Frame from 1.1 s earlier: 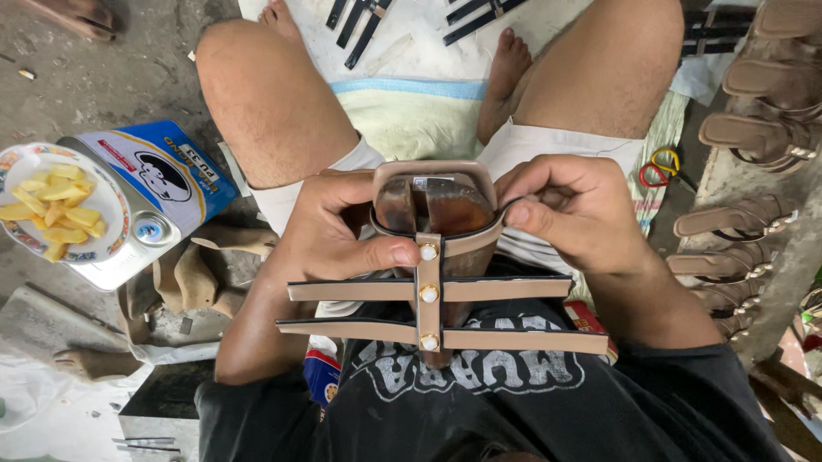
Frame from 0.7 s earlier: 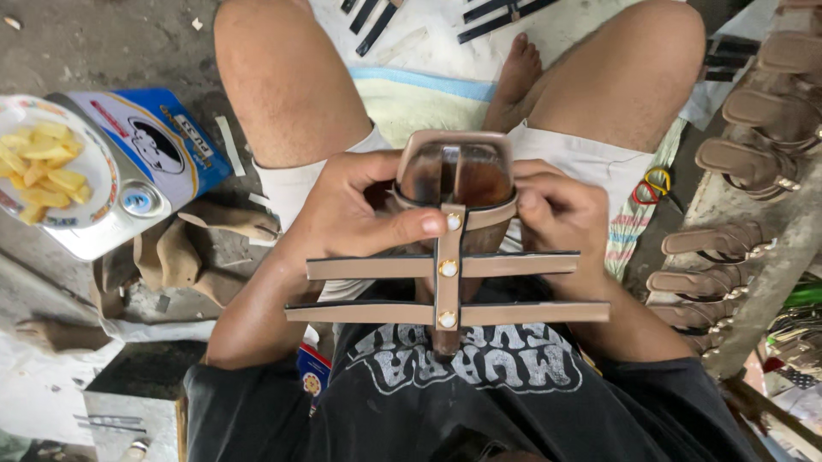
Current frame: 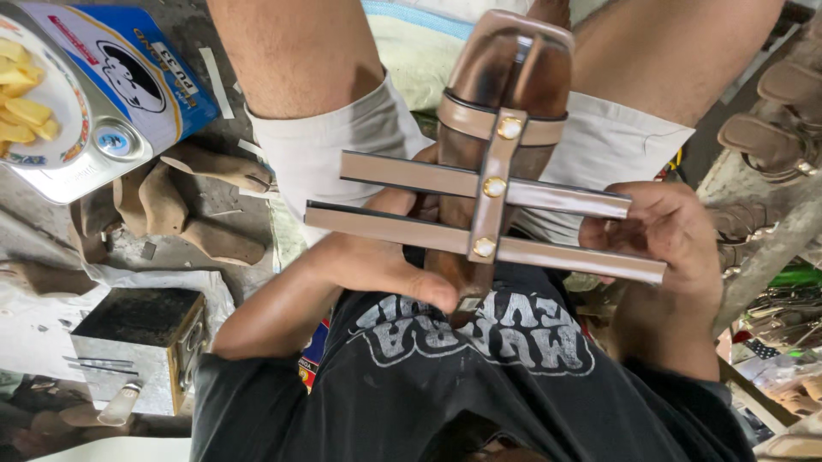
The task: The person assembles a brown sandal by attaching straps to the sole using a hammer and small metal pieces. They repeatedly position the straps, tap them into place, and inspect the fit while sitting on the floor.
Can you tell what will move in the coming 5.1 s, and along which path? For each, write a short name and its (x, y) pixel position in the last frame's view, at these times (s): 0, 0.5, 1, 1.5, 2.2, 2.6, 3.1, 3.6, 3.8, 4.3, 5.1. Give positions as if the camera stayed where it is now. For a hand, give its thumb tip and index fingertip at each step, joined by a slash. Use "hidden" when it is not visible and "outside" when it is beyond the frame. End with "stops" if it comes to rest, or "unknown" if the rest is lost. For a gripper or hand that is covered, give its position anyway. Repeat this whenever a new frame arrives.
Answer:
brown strappy sandal on wooden last: (495, 160) (475, 157) (396, 198) (380, 209) (444, 177) (554, 188) (582, 209) (597, 250) (591, 217) (480, 157) (500, 178)
left hand: (441, 289)/(460, 162) (437, 231)/(441, 168) (360, 223)/(397, 192) (364, 208)/(399, 184) (417, 242)/(427, 195) (540, 263)/(526, 194) (493, 224)/(500, 231) (515, 274)/(522, 230) (508, 270)/(540, 182) (428, 157)/(467, 118) (444, 162)/(485, 146)
right hand: (681, 218)/(608, 200) (616, 248)/(615, 232) (497, 256)/(492, 240) (473, 273)/(467, 242) (599, 167)/(577, 145) (678, 118)/(649, 91) (681, 71)/(672, 59) (691, 226)/(692, 145) (658, 152)/(677, 54) (594, 204)/(597, 188) (549, 122)/(515, 52)

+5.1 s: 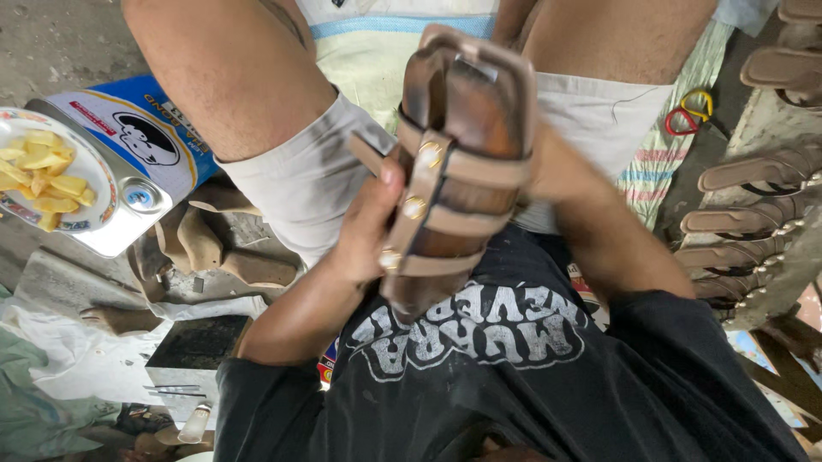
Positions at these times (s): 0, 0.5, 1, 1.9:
brown strappy sandal on wooden last: (452, 173) (514, 197) (560, 190) (408, 71)
left hand: (392, 169)/(442, 143) (450, 172)/(454, 176) (499, 228)/(534, 145) (306, 103)/(273, 77)
right hand: (469, 114)/(442, 48) (600, 60)/(551, 64) (730, 82)/(631, 94) (530, 71)/(543, 42)

